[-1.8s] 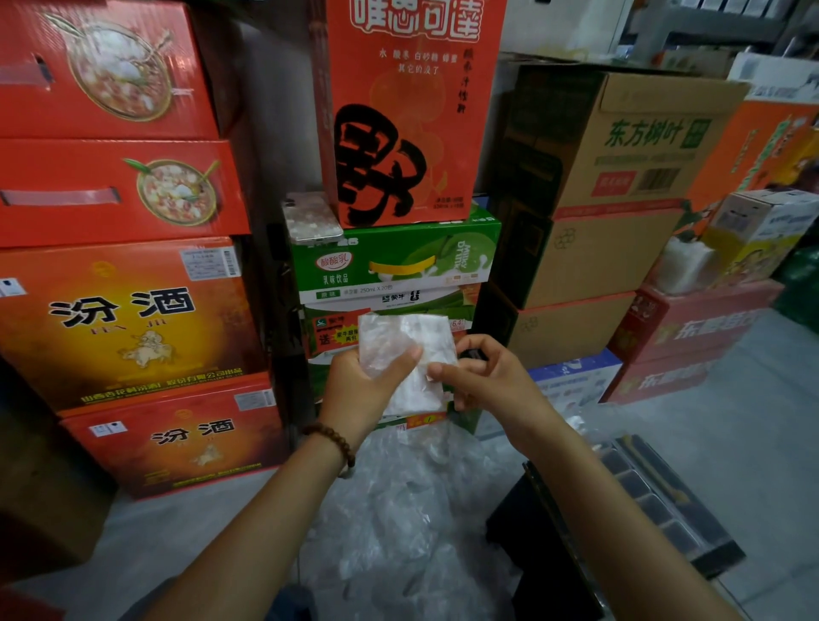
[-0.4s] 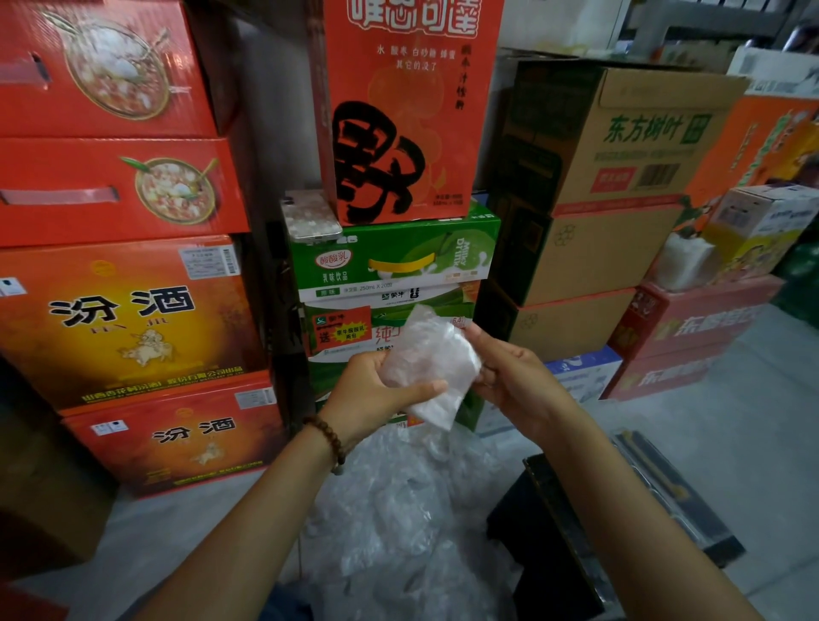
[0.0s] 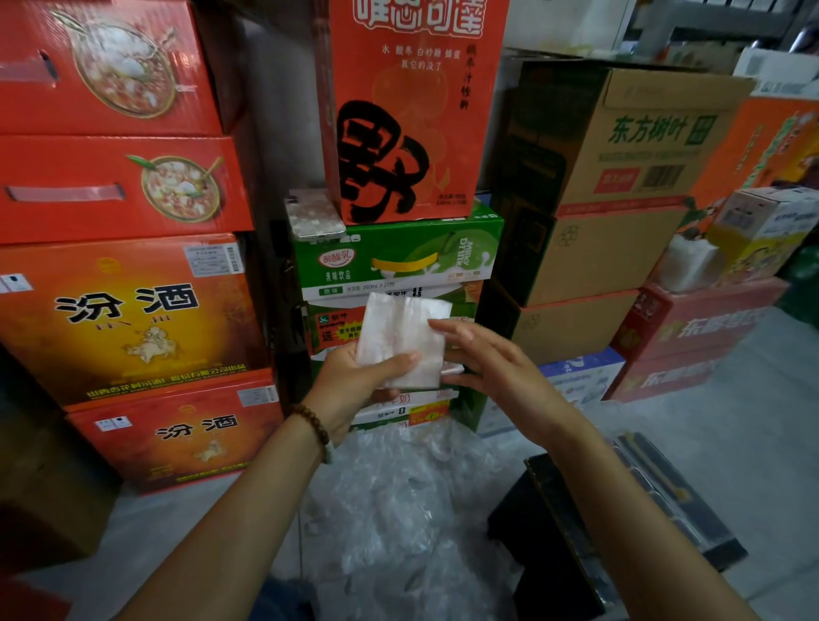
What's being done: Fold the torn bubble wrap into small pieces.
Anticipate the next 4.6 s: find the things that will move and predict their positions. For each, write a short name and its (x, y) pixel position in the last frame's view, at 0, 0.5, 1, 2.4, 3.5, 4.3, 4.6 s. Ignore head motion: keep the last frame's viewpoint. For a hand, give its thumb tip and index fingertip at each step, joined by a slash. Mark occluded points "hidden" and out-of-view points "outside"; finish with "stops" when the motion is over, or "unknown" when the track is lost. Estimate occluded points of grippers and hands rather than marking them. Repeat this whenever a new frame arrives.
translucent bubble wrap piece: (403, 339) (408, 353) (440, 323) (428, 356) (433, 350) (432, 360) (423, 347)
left hand: (420, 353)/(408, 345) (417, 362)/(415, 350) (411, 336)/(415, 341) (438, 350)/(436, 345) (378, 309)/(387, 336) (421, 349)/(423, 349) (409, 338)/(410, 340)
right hand: (454, 327)/(428, 316) (437, 385)/(427, 356) (466, 336)/(461, 343) (451, 323)/(438, 345) (472, 318)/(472, 349) (448, 348)/(446, 348) (440, 352)/(460, 319)

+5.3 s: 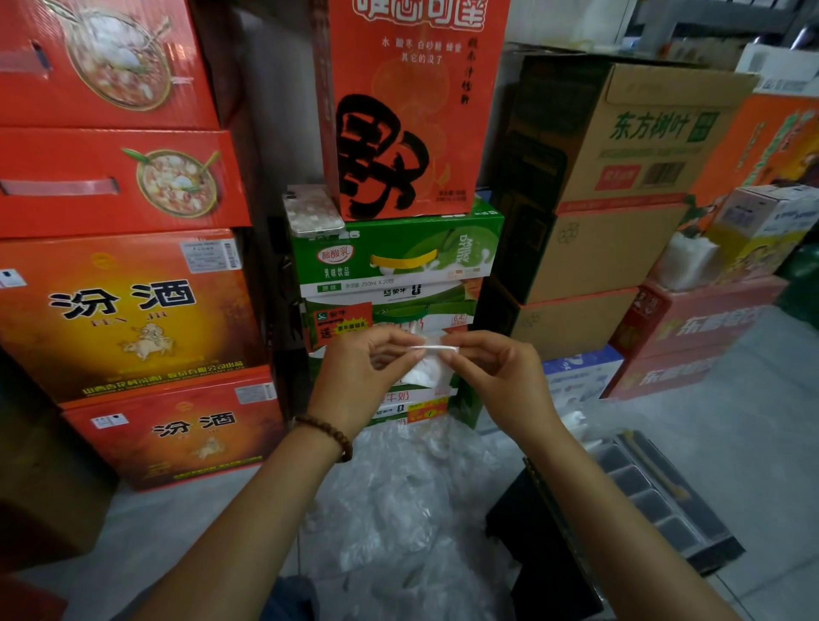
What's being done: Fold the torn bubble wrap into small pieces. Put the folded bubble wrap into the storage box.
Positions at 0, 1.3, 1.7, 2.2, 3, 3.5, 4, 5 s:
translucent bubble wrap piece: (429, 362) (472, 328) (540, 347) (593, 407) (581, 436) stops
left hand: (423, 353)/(428, 341) (467, 317)/(479, 328) (524, 343)/(530, 347) (588, 408)/(586, 407) (577, 437)/(575, 435) (572, 438)/(572, 437) (439, 447)/(435, 442) (420, 410)/(430, 432)
right hand: (442, 357)/(439, 342) (486, 321)/(471, 329) (558, 347)/(549, 360) (608, 393)/(597, 400) (587, 431)/(582, 435) (599, 452)/(586, 443) (494, 429)/(493, 423) (434, 425)/(430, 437)

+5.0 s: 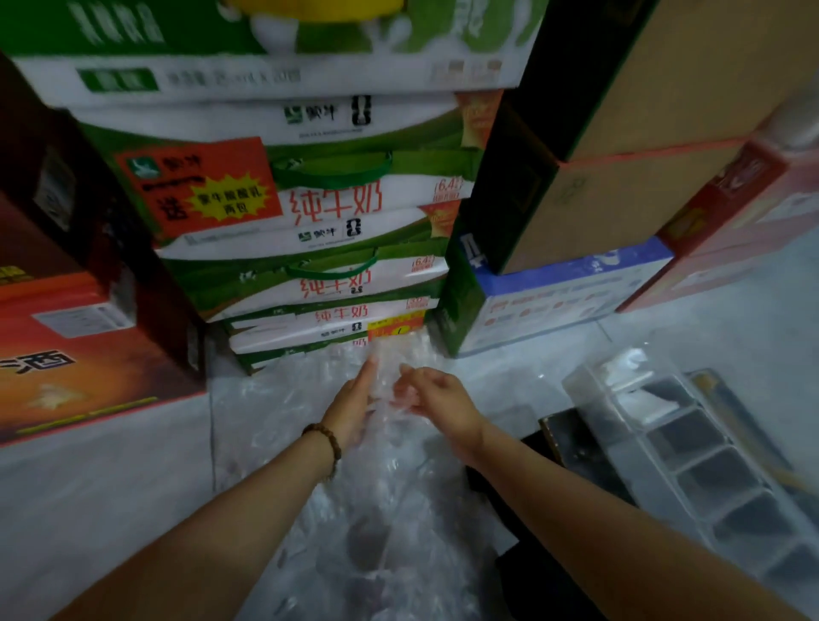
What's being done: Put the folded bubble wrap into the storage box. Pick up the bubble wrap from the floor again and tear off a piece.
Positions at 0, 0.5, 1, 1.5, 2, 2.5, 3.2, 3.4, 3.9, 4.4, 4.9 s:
translucent bubble wrap piece: (386, 416) (409, 292) (500, 554) (247, 335) (244, 375) (226, 471) (371, 370) (429, 372) (464, 334) (556, 275) (263, 273)
left hand: (378, 346)/(395, 374) (375, 223)/(364, 278) (407, 320)/(378, 360) outside outside outside outside/(37, 240) unknown
right hand: (402, 367)/(394, 387) (478, 300)/(488, 319) (708, 369)/(581, 447) (578, 418)/(518, 376) (757, 316)/(814, 280) unknown

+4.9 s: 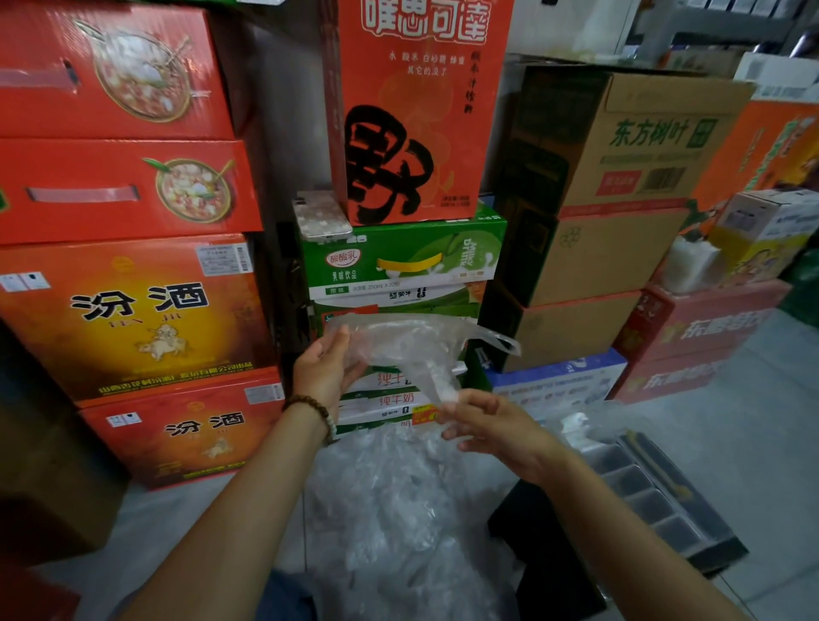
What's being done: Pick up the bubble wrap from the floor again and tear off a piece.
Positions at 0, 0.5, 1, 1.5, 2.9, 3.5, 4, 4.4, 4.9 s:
translucent bubble wrap piece: (409, 352) (398, 354) (418, 391) (436, 487) (443, 405) (456, 411) (447, 411) (458, 402) (474, 381)
left hand: (348, 328)/(349, 327) (313, 334)/(331, 336) (329, 326)/(333, 333) (449, 395)/(466, 424) (376, 317)/(369, 308) (433, 339)/(450, 336) (418, 331)/(443, 336) (456, 367)/(460, 370) (448, 365)/(453, 373)
right hand: (441, 407)/(436, 406) (485, 395)/(488, 389) (524, 409)/(527, 400) (484, 392)/(463, 365) (493, 339)/(463, 335) (455, 339)/(427, 334) (472, 338)/(458, 346) (488, 329)/(470, 340) (522, 318)/(498, 324)

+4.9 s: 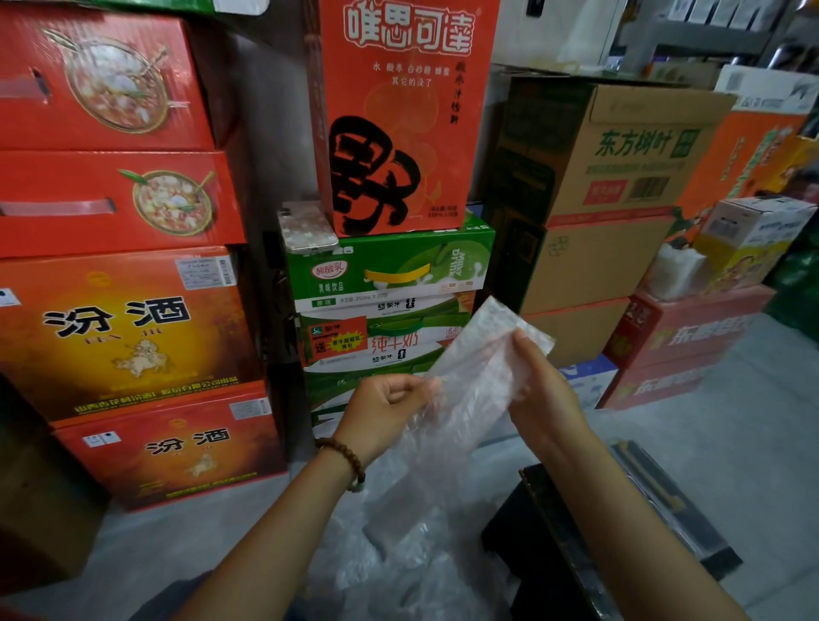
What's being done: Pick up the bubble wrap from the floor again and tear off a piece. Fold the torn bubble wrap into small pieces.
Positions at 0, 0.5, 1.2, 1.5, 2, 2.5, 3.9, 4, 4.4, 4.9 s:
translucent bubble wrap piece: (463, 397) (481, 383) (449, 394) (432, 375) (426, 387) (434, 408) (446, 387) (447, 389) (476, 372) (438, 395)
left hand: (436, 380)/(442, 388) (418, 371)/(423, 379) (439, 389)/(435, 382) (418, 359)/(411, 347) (395, 350)/(387, 325) (408, 363)/(411, 357) (425, 366)/(426, 382) (431, 369)/(437, 380) (408, 351)/(421, 362) (422, 350)/(432, 360)
right hand: (510, 331)/(487, 337) (545, 329)/(514, 325) (481, 337)/(452, 343) (456, 363)/(452, 350) (464, 356)/(470, 329) (459, 367)/(457, 351) (468, 344)/(455, 367) (464, 347)/(448, 368) (504, 331)/(494, 352) (446, 346)/(446, 368)

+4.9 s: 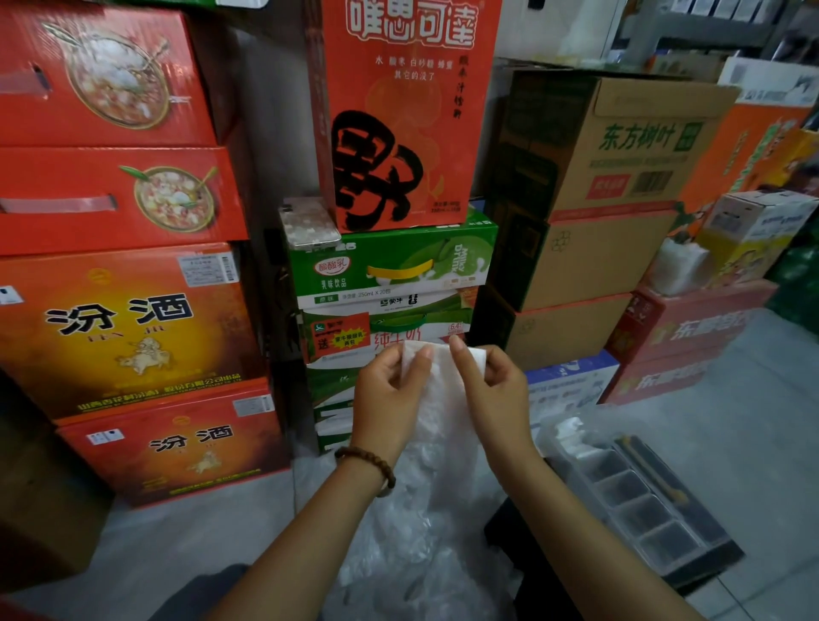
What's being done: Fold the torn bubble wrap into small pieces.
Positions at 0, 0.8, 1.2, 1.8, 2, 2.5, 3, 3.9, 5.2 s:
translucent bubble wrap piece: (443, 391) (414, 381) (407, 374) (433, 350) (442, 358) (464, 399) (463, 407) (428, 400) (408, 377)
left hand: (426, 346)/(437, 355) (375, 324)/(377, 359) (359, 317)/(370, 354) (414, 351)/(421, 367) (398, 346)/(406, 360) (439, 370)/(449, 346) (439, 372)/(445, 357) (424, 360)/(427, 369) (406, 337)/(410, 346)
right hand: (451, 341)/(450, 363) (481, 328)/(474, 347) (428, 372)/(427, 387) (444, 364)/(438, 368) (452, 359)/(445, 361) (447, 359)/(428, 358) (437, 365)/(419, 362) (443, 374)/(451, 358) (433, 364)/(416, 369)

